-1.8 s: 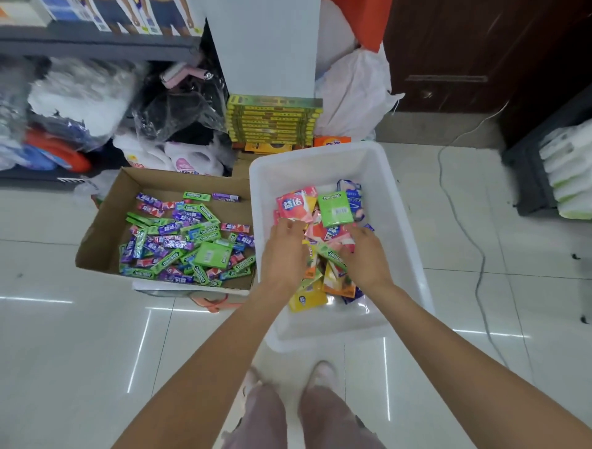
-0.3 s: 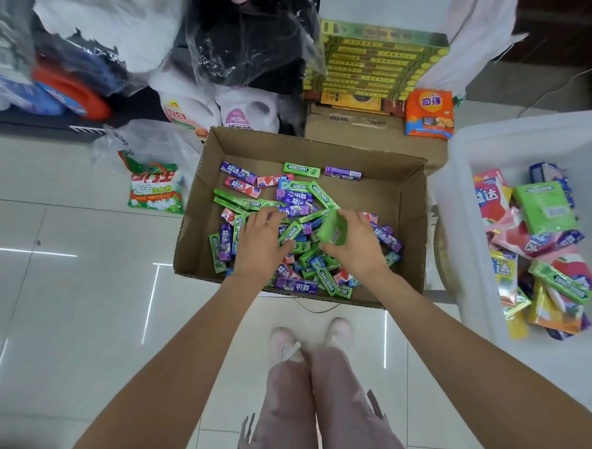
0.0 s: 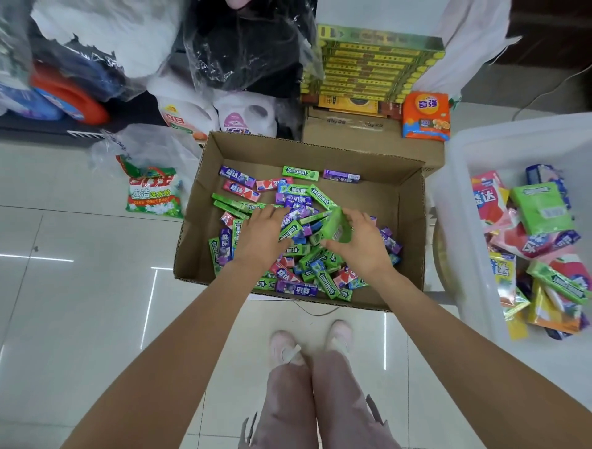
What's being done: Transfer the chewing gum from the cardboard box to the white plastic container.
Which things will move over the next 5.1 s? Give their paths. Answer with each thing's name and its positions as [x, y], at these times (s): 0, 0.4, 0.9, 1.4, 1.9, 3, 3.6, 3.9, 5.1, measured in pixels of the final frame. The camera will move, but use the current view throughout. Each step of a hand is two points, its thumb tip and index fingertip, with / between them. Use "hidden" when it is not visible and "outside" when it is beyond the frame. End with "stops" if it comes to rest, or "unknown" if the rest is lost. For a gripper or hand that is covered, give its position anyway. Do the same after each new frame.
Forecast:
flat green gum box: [335, 227] [333, 230] [333, 237] [364, 227] [554, 234] [576, 249] stops
bunch of green gum packs: hidden [279, 238] [278, 238] [319, 238] [569, 235] [500, 250] stops
bunch of purple gum packs: hidden hidden hidden hidden hidden hidden [275, 210] [282, 216] [326, 173]
bunch of blue and green gum packs: hidden hidden hidden hidden hidden hidden [315, 226] [320, 225] [369, 181]
left hand: [292, 236]/[286, 201] [280, 240]/[275, 219] [280, 244]/[272, 227] [328, 228]/[324, 230] [582, 227]/[553, 203] [343, 210]/[341, 195] [261, 226]/[262, 193] [273, 217]/[280, 188] [328, 172]/[326, 166]
right hand: [320, 240]/[340, 208] [316, 245]/[339, 213] [315, 253]/[338, 218] [350, 249]/[372, 205] [565, 263]/[591, 216] [442, 217]/[422, 193] [320, 233]/[315, 199] [323, 226]/[322, 207] [372, 172]/[369, 181]

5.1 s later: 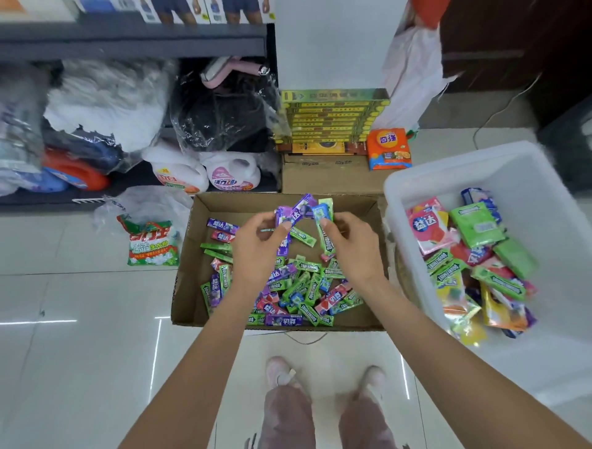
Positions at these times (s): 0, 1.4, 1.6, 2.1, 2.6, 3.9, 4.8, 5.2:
bunch of purple gum packs: [289, 220] [453, 267] [453, 267] [453, 267] [453, 267] hidden hidden hidden
bunch of blue and green gum packs: [324, 222] [475, 275] [475, 275] [475, 275] [475, 275] hidden hidden hidden
bunch of green and purple gum packs: hidden hidden [278, 236] [278, 236] [279, 230] [470, 242] [455, 248] [455, 248]
bunch of green gum packs: hidden hidden [300, 235] [300, 235] [301, 236] [495, 241] [483, 241] hidden
left hand: [288, 220]/[286, 216] [351, 249]/[344, 235] [278, 252]/[272, 240] [274, 242]/[269, 219] [280, 236]/[273, 217] [478, 250]/[450, 229] [237, 251]/[231, 233] [234, 261]/[240, 236]
right hand: [322, 216]/[324, 222] [400, 235]/[386, 222] [324, 247]/[315, 235] [301, 245]/[308, 235] [305, 245]/[309, 239] [508, 248]/[505, 237] [281, 257]/[282, 241] [267, 277]/[267, 247]

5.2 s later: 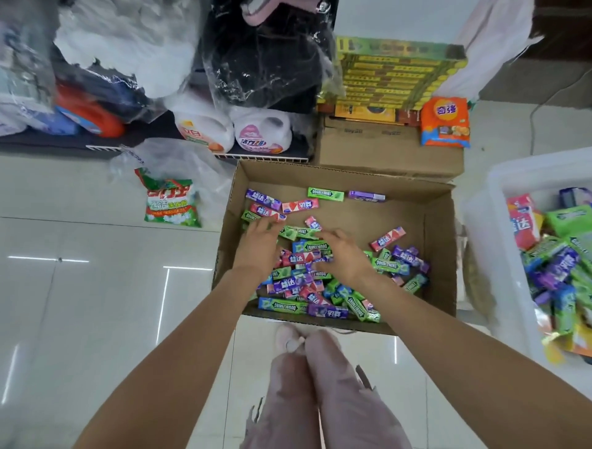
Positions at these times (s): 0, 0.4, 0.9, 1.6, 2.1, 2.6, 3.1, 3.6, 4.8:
bunch of green gum packs: hidden [287, 238] [284, 243] [292, 251] [321, 229] [552, 227] outside outside hidden
bunch of green and blue gum packs: [311, 246] [312, 247] [318, 252] [324, 248] [358, 233] outside outside outside hidden
left hand: [276, 242]/[283, 214] [278, 240]/[282, 218] [279, 245]/[282, 227] [294, 256]/[293, 240] [325, 236]/[317, 221] [542, 234]/[531, 209] [557, 239]/[548, 207] [473, 221]/[465, 197] [295, 283]/[291, 260]
right hand: [313, 265]/[314, 230] [313, 262]/[316, 238] [315, 267]/[322, 245] [325, 258]/[331, 243] [355, 233]/[365, 253] outside outside [559, 213]/[545, 182] [322, 281]/[328, 263]

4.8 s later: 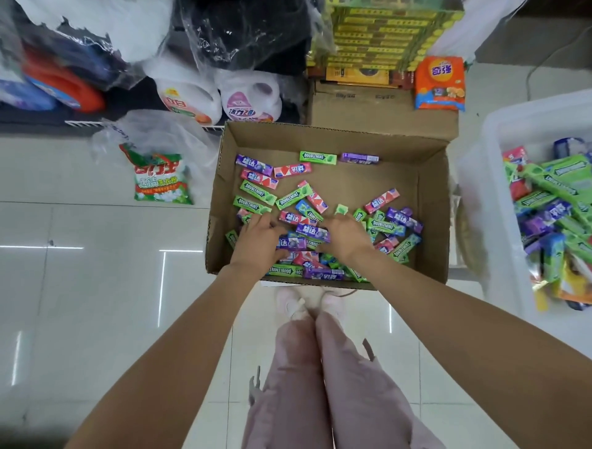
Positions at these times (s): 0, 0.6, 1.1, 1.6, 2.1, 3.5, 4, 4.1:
bunch of purple gum packs: [291, 242] [296, 243] [302, 214] [497, 163] [529, 196] [533, 222] stops
bunch of green and blue gum packs: [316, 239] [316, 236] [328, 220] [536, 172] [569, 205] [545, 196] stops
left hand: [290, 247]/[285, 226] [301, 245]/[295, 224] [312, 218]/[304, 209] [560, 167]/[550, 161] [588, 201]/[579, 174] [320, 275]/[314, 249] [315, 276]/[313, 251] [313, 275]/[311, 250]
right hand: [317, 245]/[323, 227] [319, 247]/[322, 231] [331, 222]/[337, 230] [568, 198]/[562, 184] outside [348, 265]/[343, 238] [347, 257]/[347, 239] [346, 260]/[345, 242]

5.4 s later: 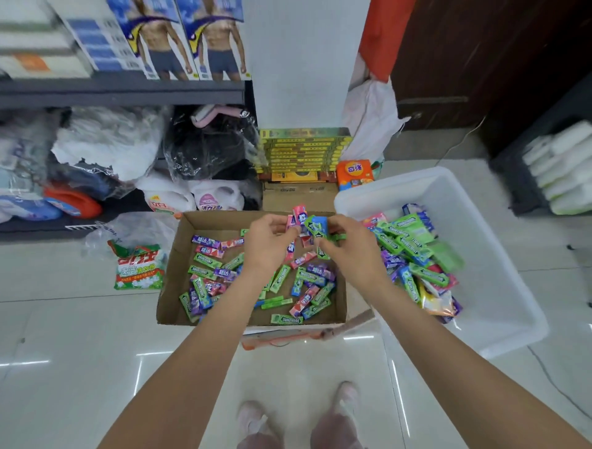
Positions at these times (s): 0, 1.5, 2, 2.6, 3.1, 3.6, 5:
bunch of red and purple gum packs: [298, 225] [381, 236] [381, 236] [381, 236] [381, 236] [381, 236] hidden
bunch of blue and green gum packs: [318, 229] [416, 251] [416, 251] [416, 251] [416, 251] [416, 251] hidden
bunch of mixed gum packs: hidden hidden [227, 307] [232, 305] [229, 313] [227, 312] [421, 309]
bunch of green and blue gum packs: [276, 302] [276, 302] [260, 302] [264, 295] [260, 297] [255, 299] [444, 306]
left hand: [298, 224]/[291, 221] [243, 284]/[242, 280] [222, 308]/[223, 290] [235, 315]/[235, 292] [229, 320]/[233, 304] [231, 318]/[232, 308] [429, 302]/[427, 289]
right hand: [314, 236]/[319, 225] [289, 285]/[282, 273] [265, 310]/[262, 293] [268, 302]/[269, 293] [261, 302]/[263, 292] [255, 304]/[258, 293] [450, 312]/[448, 298]

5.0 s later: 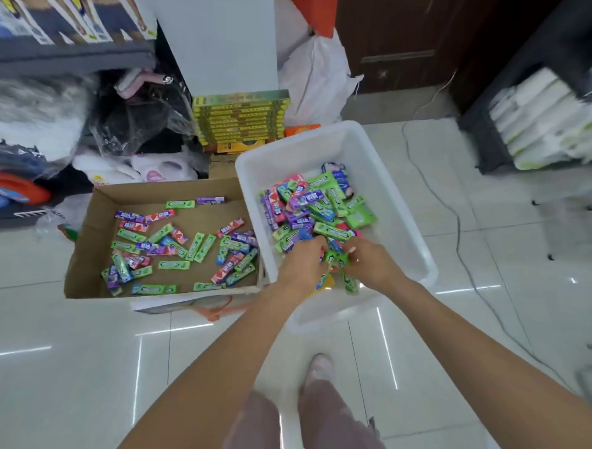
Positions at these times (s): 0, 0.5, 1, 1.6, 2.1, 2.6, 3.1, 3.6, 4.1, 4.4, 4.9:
bunch of mixed gum packs: [320, 268] [311, 290] [311, 290] [311, 290] [311, 290] [311, 290] [311, 290] [311, 290] [311, 290] hidden hidden
bunch of green and blue gum packs: [342, 264] [329, 277] [329, 277] [329, 277] [329, 277] [329, 277] hidden hidden hidden hidden hidden
bunch of pink and purple gum packs: hidden hidden hidden [164, 249] [166, 249] [155, 238] [192, 199] [312, 225] [302, 228] [296, 230] [296, 230]
bunch of green gum packs: [200, 247] [200, 247] [200, 247] [198, 249] [197, 254] [189, 245] [218, 207] [334, 235] [341, 235] stops
left hand: [322, 260]/[325, 248] [272, 235]/[272, 224] [130, 246]/[129, 234] [158, 259]/[161, 240] [158, 250]/[159, 238] [152, 239]/[152, 236] [194, 201]/[189, 199] [311, 227]/[305, 213] [230, 217]/[232, 207] [158, 229]/[158, 217] [179, 270]/[171, 231]
right hand: [341, 269]/[344, 255] [295, 233]/[289, 225] [171, 255]/[174, 237] [193, 263]/[197, 234] [189, 264]/[193, 236] [177, 253]/[190, 225] [201, 220]/[219, 183] [328, 250]/[335, 214] [269, 223]/[261, 207] [192, 230]/[189, 212] [214, 269]/[214, 233]

